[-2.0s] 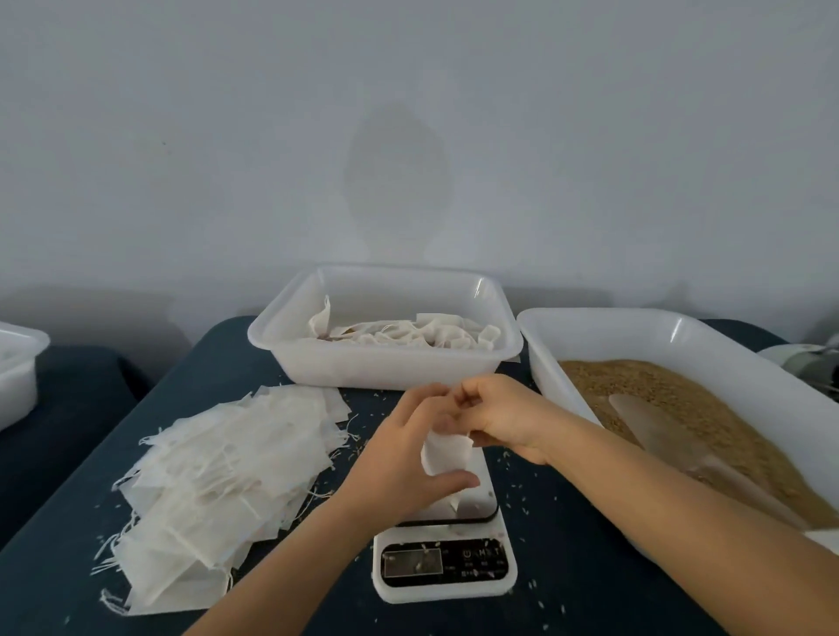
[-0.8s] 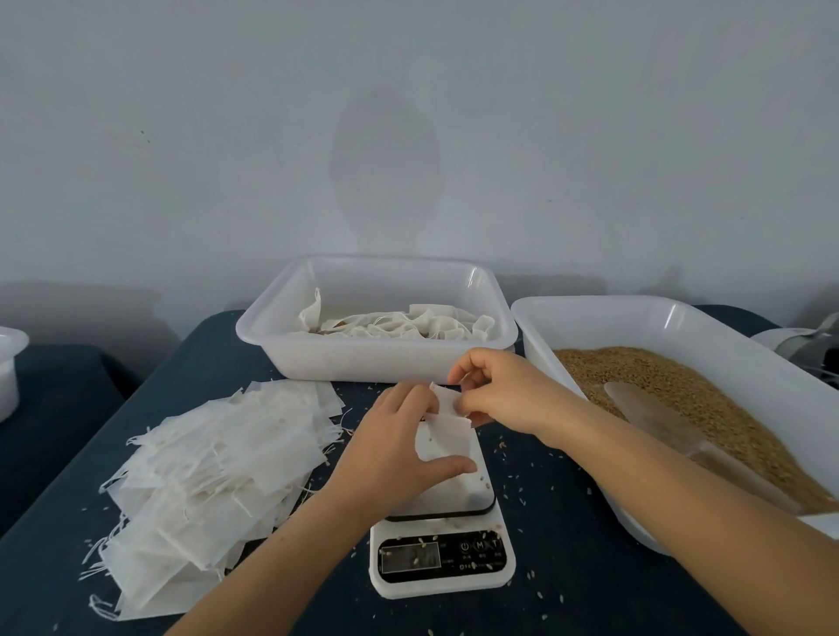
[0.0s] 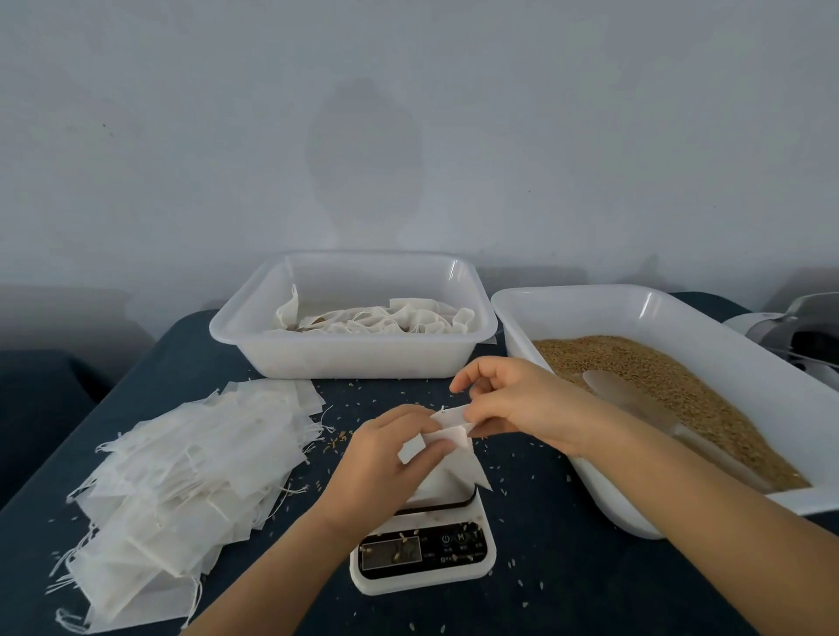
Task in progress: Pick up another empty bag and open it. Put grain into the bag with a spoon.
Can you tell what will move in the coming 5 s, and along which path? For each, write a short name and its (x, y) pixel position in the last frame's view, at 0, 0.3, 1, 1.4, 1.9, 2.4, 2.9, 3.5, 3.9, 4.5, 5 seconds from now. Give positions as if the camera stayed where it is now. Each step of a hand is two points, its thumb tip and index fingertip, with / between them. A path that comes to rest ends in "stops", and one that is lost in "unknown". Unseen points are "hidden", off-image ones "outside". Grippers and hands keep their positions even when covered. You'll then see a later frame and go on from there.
white drawstring bag: (454, 446) (444, 439) (449, 434) (461, 428) (444, 425) (443, 415) (469, 417) (479, 416) (466, 403) (432, 411) (416, 421)
clear plastic scoop: (652, 416) (652, 416) (662, 394) (702, 429) (609, 411) (617, 400) (674, 397) (657, 374) (616, 340) (531, 349) (505, 353)
left hand: (453, 443)/(447, 438) (447, 423)/(446, 422) (445, 419)/(450, 418) (454, 416)/(458, 417) (438, 410)/(442, 410) (434, 406)/(438, 405) (458, 410)/(463, 409) (469, 406)/(474, 408) (456, 386)/(461, 390) (425, 400)/(432, 395) (419, 399)/(424, 398)
right hand: (459, 419)/(444, 398) (613, 353)/(612, 346) (695, 411)/(697, 410) (739, 431)/(724, 425) (623, 425)/(616, 412) (634, 415)/(628, 413) (694, 402)/(695, 417) (674, 381)/(675, 398) (642, 366)/(624, 348) (568, 363)/(536, 348) (542, 353)/(516, 345)

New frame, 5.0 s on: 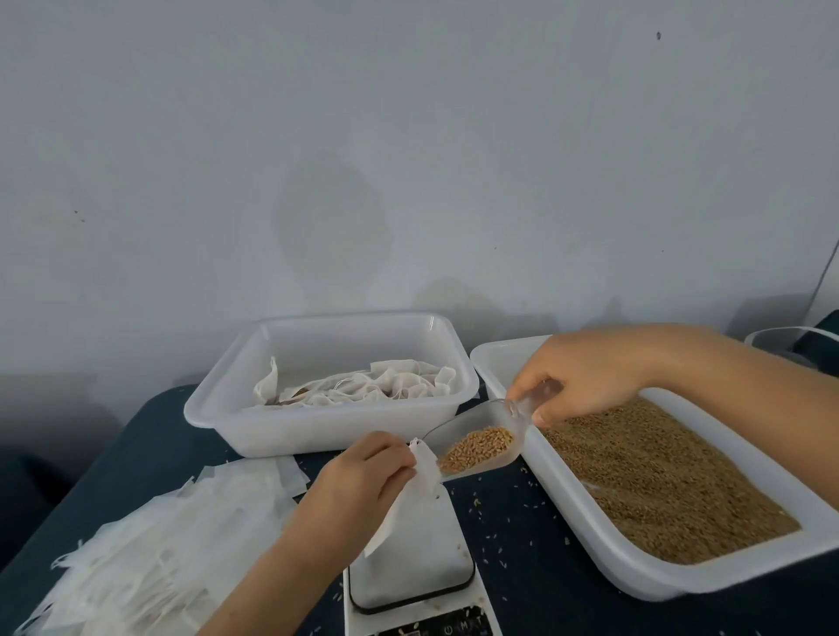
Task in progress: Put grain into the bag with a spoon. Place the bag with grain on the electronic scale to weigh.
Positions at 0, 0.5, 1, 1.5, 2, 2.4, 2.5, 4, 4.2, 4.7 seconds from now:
white drawstring bag: (406, 500) (401, 517) (411, 516) (420, 510) (413, 496) (405, 498) (406, 498) (392, 465) (398, 490) (398, 521)
clear plastic scoop: (490, 434) (474, 430) (477, 425) (479, 418) (487, 386) (585, 429) (583, 437) (515, 456) stops
left hand: (408, 475)/(413, 474) (407, 481)/(414, 476) (414, 478)/(419, 476) (416, 474)/(419, 474) (403, 464)/(402, 471) (393, 463)/(397, 466) (394, 463)/(398, 468) (400, 416)/(395, 414) (400, 448)/(394, 444) (383, 510)/(384, 498)
right hand: (525, 418)/(499, 410) (502, 406)/(477, 398) (504, 395)/(476, 385) (501, 385)/(476, 377) (525, 361)/(507, 361) (604, 440)/(616, 454) (599, 445)/(613, 463) (403, 460)/(408, 393) (377, 476)/(371, 452) (383, 493)/(377, 482)

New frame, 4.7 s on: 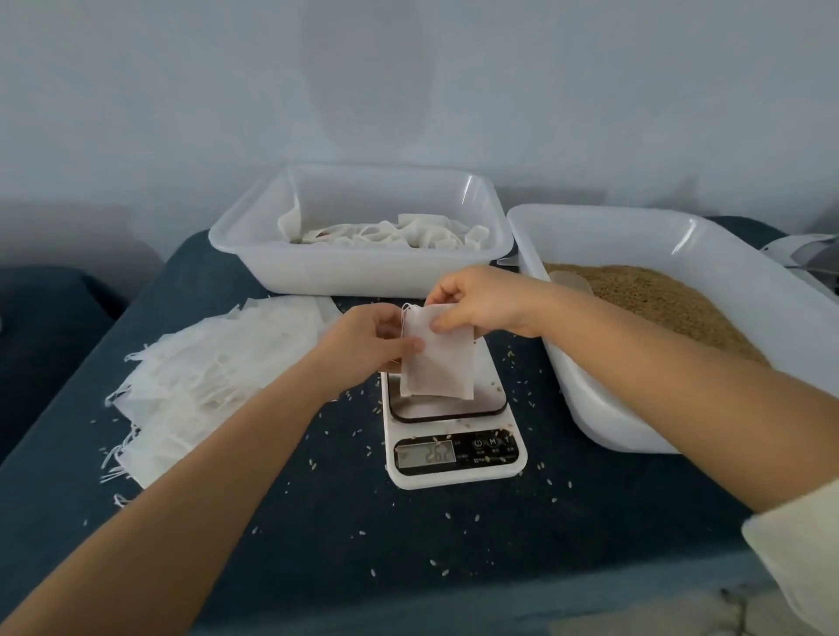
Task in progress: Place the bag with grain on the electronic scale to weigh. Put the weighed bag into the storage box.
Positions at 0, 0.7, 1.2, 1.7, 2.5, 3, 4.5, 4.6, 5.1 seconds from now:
white drawstring bag: (438, 353) (437, 359) (432, 358) (438, 341) (429, 292) (428, 291) (382, 154) (386, 166) (377, 224)
left hand: (425, 342)/(426, 331) (425, 333)/(409, 294) (416, 324)/(400, 308) (426, 333)/(407, 305) (405, 282)/(412, 275) (423, 290)/(427, 271) (338, 271)/(340, 264) (320, 286)/(322, 279) (303, 305)/(306, 298)
right hand: (425, 326)/(420, 315) (424, 313)/(416, 275) (437, 324)/(439, 289) (449, 327)/(454, 279) (443, 285)/(439, 263) (442, 285)/(438, 261) (378, 129)/(377, 129) (381, 140)/(379, 142) (386, 213)/(381, 218)

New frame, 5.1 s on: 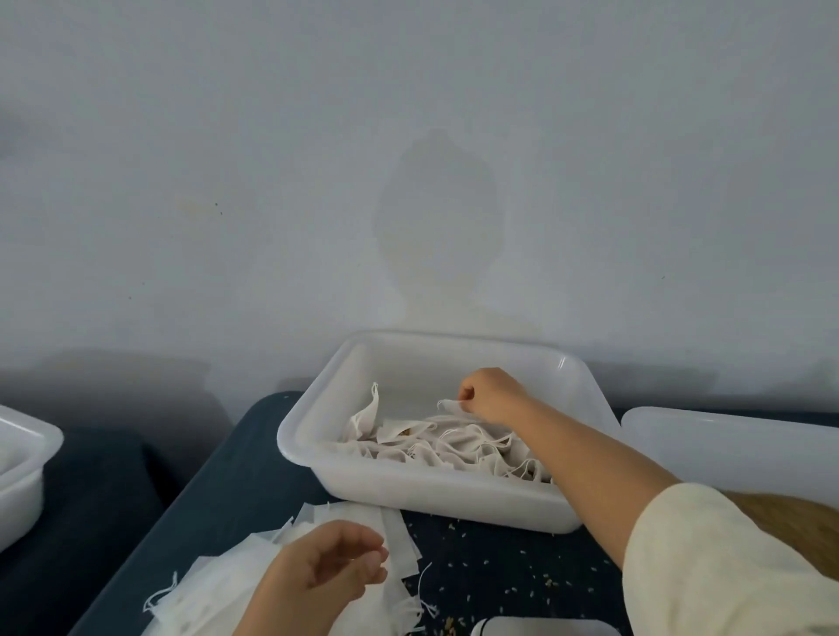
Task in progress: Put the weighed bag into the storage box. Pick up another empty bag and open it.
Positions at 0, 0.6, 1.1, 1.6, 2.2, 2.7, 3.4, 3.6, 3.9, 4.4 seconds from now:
white drawstring bag: hidden hidden outside (355, 635) (554, 621) outside outside outside outside outside
left hand: (373, 561)/(379, 553) outside/(361, 603) outside (319, 635)/outside outside outside outside/(633, 613) outside outside outside
right hand: (468, 402)/(462, 404) (433, 420)/(415, 423) outside/(305, 619) outside/(354, 605) (586, 551)/(591, 571) outside outside outside outside (792, 583)/(824, 633)

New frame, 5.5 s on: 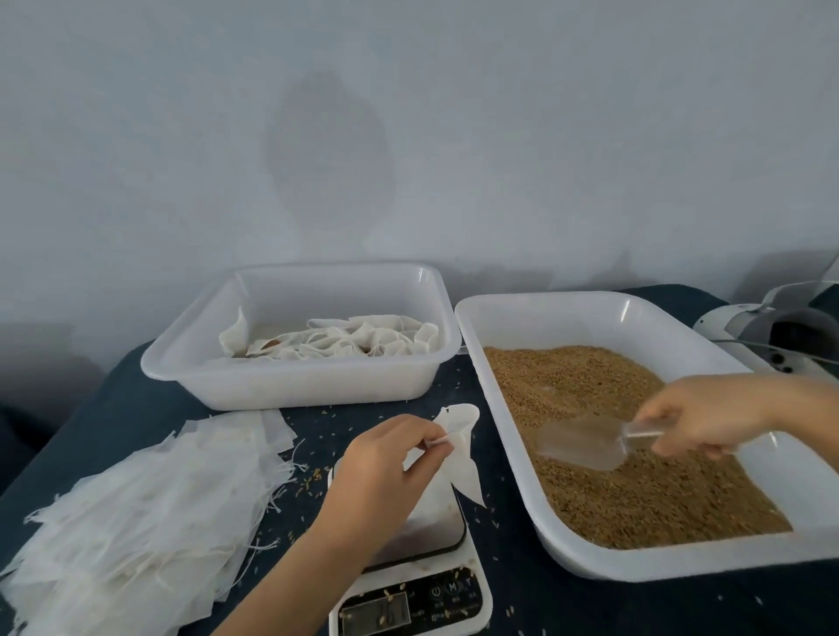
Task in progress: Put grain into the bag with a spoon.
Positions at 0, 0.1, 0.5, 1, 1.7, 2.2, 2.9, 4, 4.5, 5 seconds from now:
clear plastic scoop: (599, 442) (597, 442) (657, 486) (568, 460) (600, 450) (590, 414) (457, 380) (453, 404) (448, 399) (449, 392)
white drawstring bag: (458, 452) (451, 447) (431, 444) (455, 449) (456, 456) (447, 452) (390, 419) (363, 487) (372, 494) (391, 486)
left hand: (450, 443)/(448, 446) (443, 438)/(441, 440) (418, 433)/(418, 435) (441, 439)/(440, 439) (442, 443)/(437, 445) (434, 430)/(432, 423) (378, 406)/(370, 406) (397, 444)/(398, 439) (395, 445)/(397, 443) (403, 445)/(399, 445)
right hand: (654, 449)/(632, 445) (654, 452)/(635, 445) (756, 494)/(708, 481) (598, 489)/(585, 465) (655, 472)/(632, 455) (654, 446)/(627, 409) (525, 382)/(493, 347) (510, 376)/(469, 365) (499, 363)/(458, 355) (497, 347)/(456, 346)

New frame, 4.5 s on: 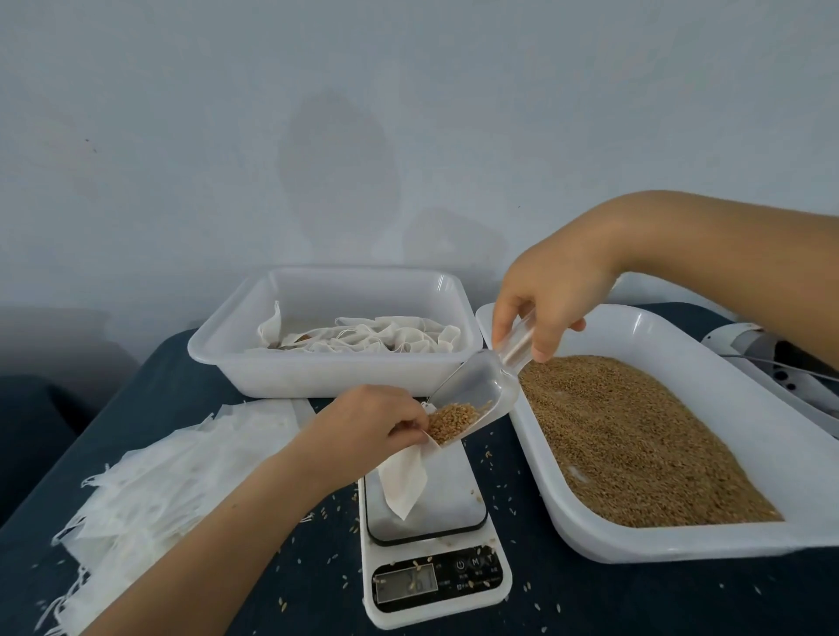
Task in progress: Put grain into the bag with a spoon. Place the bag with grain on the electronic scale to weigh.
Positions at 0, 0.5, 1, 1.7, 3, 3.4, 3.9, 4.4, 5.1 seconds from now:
clear plastic scoop: (485, 387) (487, 381) (505, 364) (603, 412) (593, 401) stops
white drawstring bag: (405, 476) (422, 469) (429, 457) (432, 420) (411, 454) (420, 461) stops
left hand: (429, 431)/(430, 430) (438, 431)/(432, 432) (431, 424)/(424, 429) (436, 382)/(419, 386) (414, 433)/(385, 381) (404, 460)/(405, 444) (392, 424)/(370, 385) (389, 424)/(371, 398) (389, 422)/(369, 400)
right hand: (531, 358)/(491, 351) (531, 343)/(491, 342) (571, 333)/(531, 327) (618, 424)/(626, 419) (396, 435)/(398, 428) (408, 438)/(404, 433) (410, 421)/(402, 396) (409, 421)/(405, 401) (398, 431)/(401, 427)

